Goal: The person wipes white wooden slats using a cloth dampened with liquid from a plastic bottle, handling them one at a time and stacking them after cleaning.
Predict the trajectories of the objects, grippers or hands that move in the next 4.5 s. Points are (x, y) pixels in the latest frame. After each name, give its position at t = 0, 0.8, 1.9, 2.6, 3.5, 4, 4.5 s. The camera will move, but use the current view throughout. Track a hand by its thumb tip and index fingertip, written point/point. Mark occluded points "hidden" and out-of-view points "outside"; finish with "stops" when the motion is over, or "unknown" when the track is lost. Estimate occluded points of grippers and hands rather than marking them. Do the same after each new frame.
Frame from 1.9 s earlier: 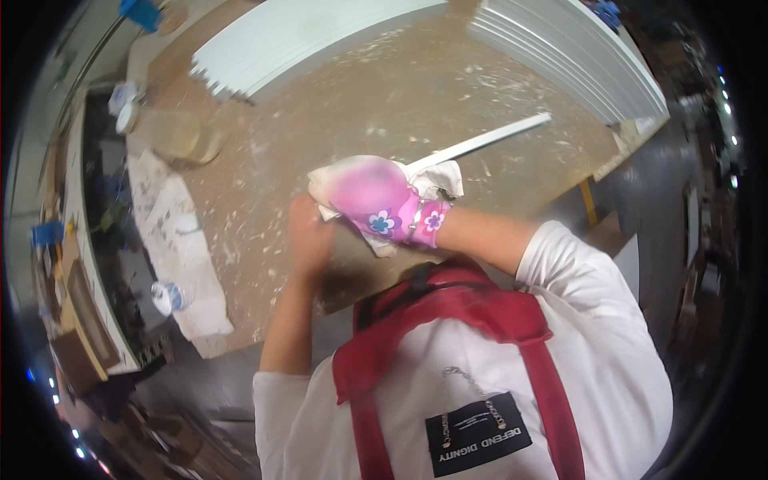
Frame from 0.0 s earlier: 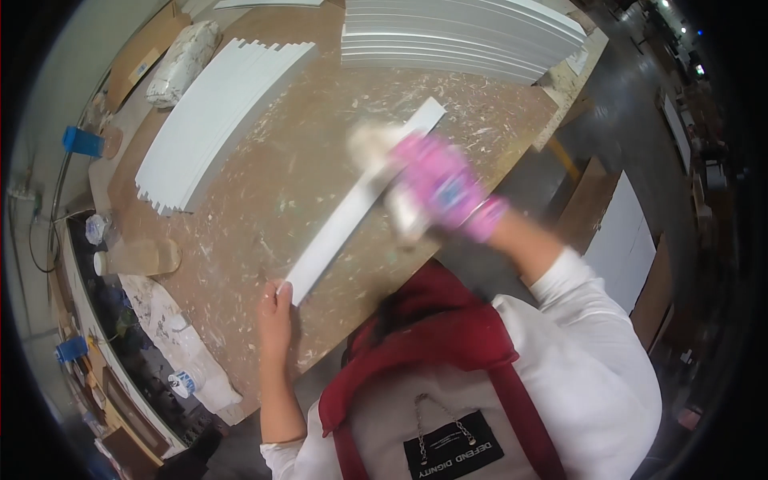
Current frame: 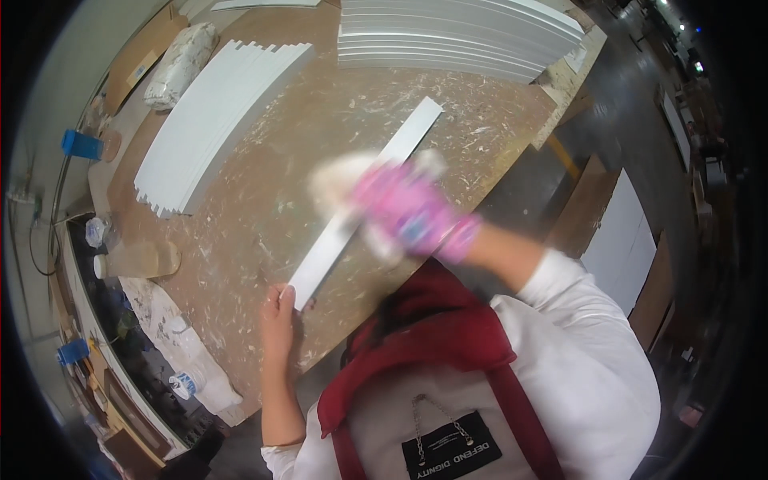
white wooden slat: (361, 199) (349, 207) (334, 209) (336, 214) (329, 218) (325, 218) (332, 214)
off-white cloth: (366, 196) (311, 240) (328, 242) (409, 139) (424, 158) (414, 164) (371, 181)
left hand: (288, 287)/(294, 289) (288, 303)/(301, 301) (271, 333)/(260, 312) (284, 318)/(261, 299) stops
right hand: (389, 182)/(387, 174) (315, 245)/(314, 237) (302, 258)/(298, 245) (410, 111)/(409, 111) (394, 148)/(391, 140) (391, 147)/(386, 140) (352, 174)/(350, 163)

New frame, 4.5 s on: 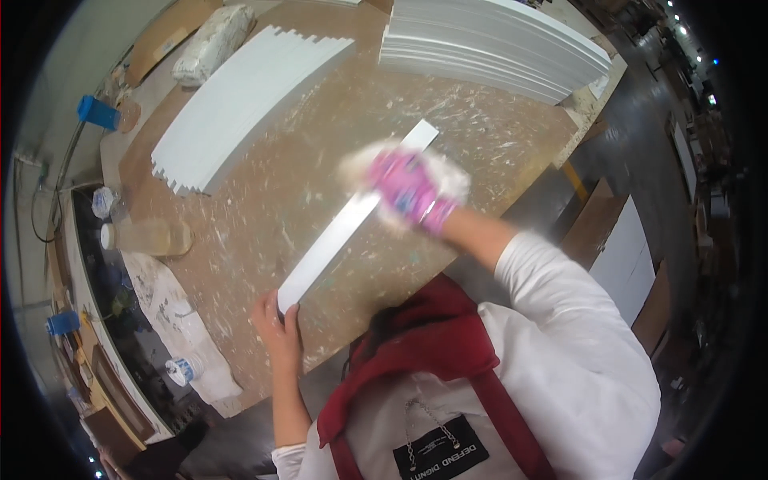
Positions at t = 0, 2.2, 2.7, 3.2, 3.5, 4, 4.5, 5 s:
white wooden slat: (354, 211) (356, 217) (356, 217) (363, 204) (362, 204) (369, 201) (358, 206) (356, 211)
off-white cloth: (398, 182) (358, 224) (505, 166) (394, 183) (408, 181) (476, 138) (473, 124) (451, 139)
clear plastic bottle with white cap: (149, 236) (289, 245) (147, 234) (149, 247) stops
left hand: (293, 310)/(276, 293) (266, 265)/(269, 228) (159, 232)/(134, 239) (309, 296)/(293, 265) (305, 294)/(294, 264) (307, 292)/(295, 262) (300, 296)/(278, 269) (295, 308)/(277, 290)
right hand: (381, 173)/(379, 162) (381, 247)/(366, 236) (513, 179)/(505, 161) (404, 188)/(403, 180) (413, 182)/(409, 177) (461, 134)/(461, 124) (465, 121)/(459, 111) (453, 143)/(450, 133)

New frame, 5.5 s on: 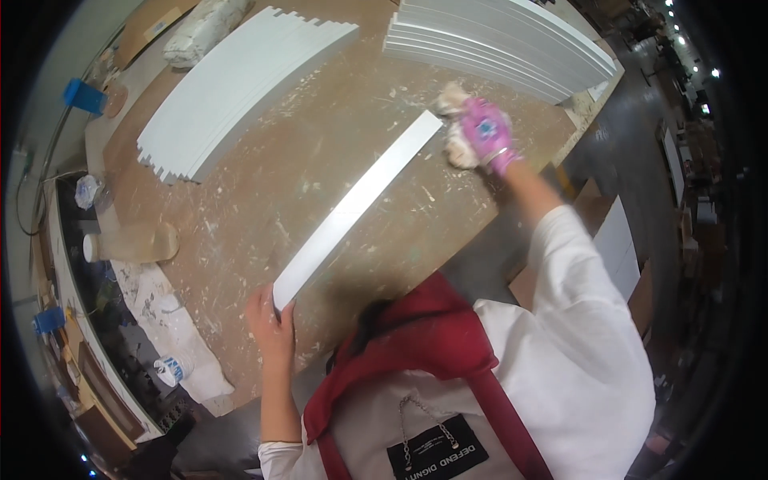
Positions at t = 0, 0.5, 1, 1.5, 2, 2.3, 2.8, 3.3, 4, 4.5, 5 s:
white wooden slat: (350, 205) (353, 207) (337, 221) (344, 213) (343, 216) (337, 209) (328, 217) (331, 206) (319, 212) (325, 202) (313, 210)
off-white cloth: (461, 125) (309, 260) (297, 271) (320, 242) (433, 134) (309, 239) (293, 281) (312, 231) (413, 110) (298, 228) (423, 119)
left hand: (289, 306)/(271, 288) (288, 302)/(245, 280) (291, 296)/(242, 275) (290, 301)/(247, 282) (284, 302)/(262, 282) (274, 292)/(295, 285) (299, 303)/(293, 284) (287, 304)/(294, 290) (257, 324)/(254, 321) (262, 299)/(256, 292) (259, 308)/(242, 295)
right hand: (464, 122)/(466, 112) (283, 290)/(287, 289) (287, 304)/(281, 299) (316, 254)/(314, 245) (435, 118)/(432, 110) (315, 236)/(298, 228) (297, 274)/(296, 271) (312, 232)/(315, 229) (411, 93)/(415, 91) (307, 219)/(302, 220) (427, 102)/(431, 99)

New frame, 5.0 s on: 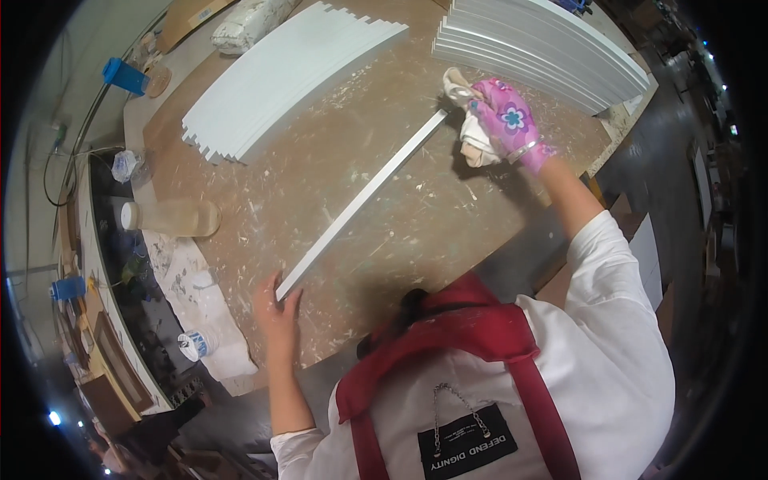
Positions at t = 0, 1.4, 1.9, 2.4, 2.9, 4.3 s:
white wooden slat: (360, 199) (370, 188) (361, 198) (369, 236) (372, 208) (554, 22)
off-white cloth: (470, 120) (452, 137) (454, 138) (395, 170) (341, 260) (499, 188)
left hand: (296, 291)/(280, 277) (405, 150)/(396, 152) (344, 221)/(340, 213) (357, 249)/(368, 255) (354, 202)/(379, 197) (473, 4)/outside
right hand: (476, 104)/(479, 102) (439, 116)/(441, 109) (441, 115)/(442, 108) (390, 178)/(388, 171) (355, 291)/(336, 290) (498, 181)/(494, 167)

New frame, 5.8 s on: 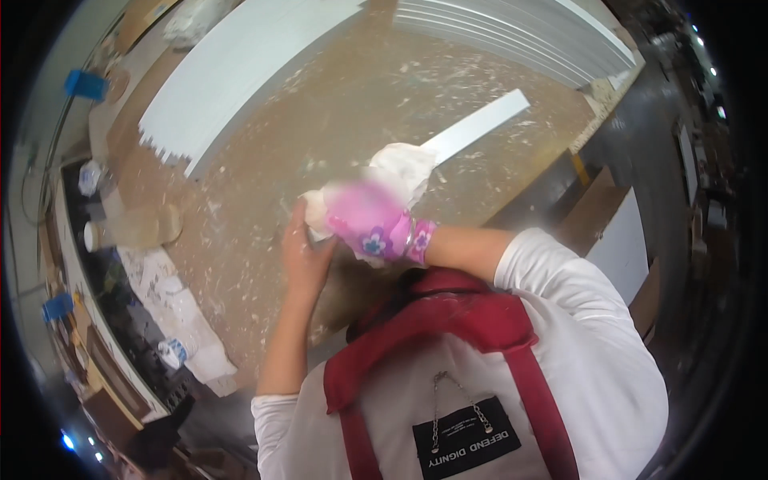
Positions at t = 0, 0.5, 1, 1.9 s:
off-white cloth: (374, 192) (366, 193) (407, 164) (464, 127)
right hand: (385, 185)/(380, 179) (362, 209)/(358, 203) (406, 153)/(402, 149) (465, 122)/(465, 112)

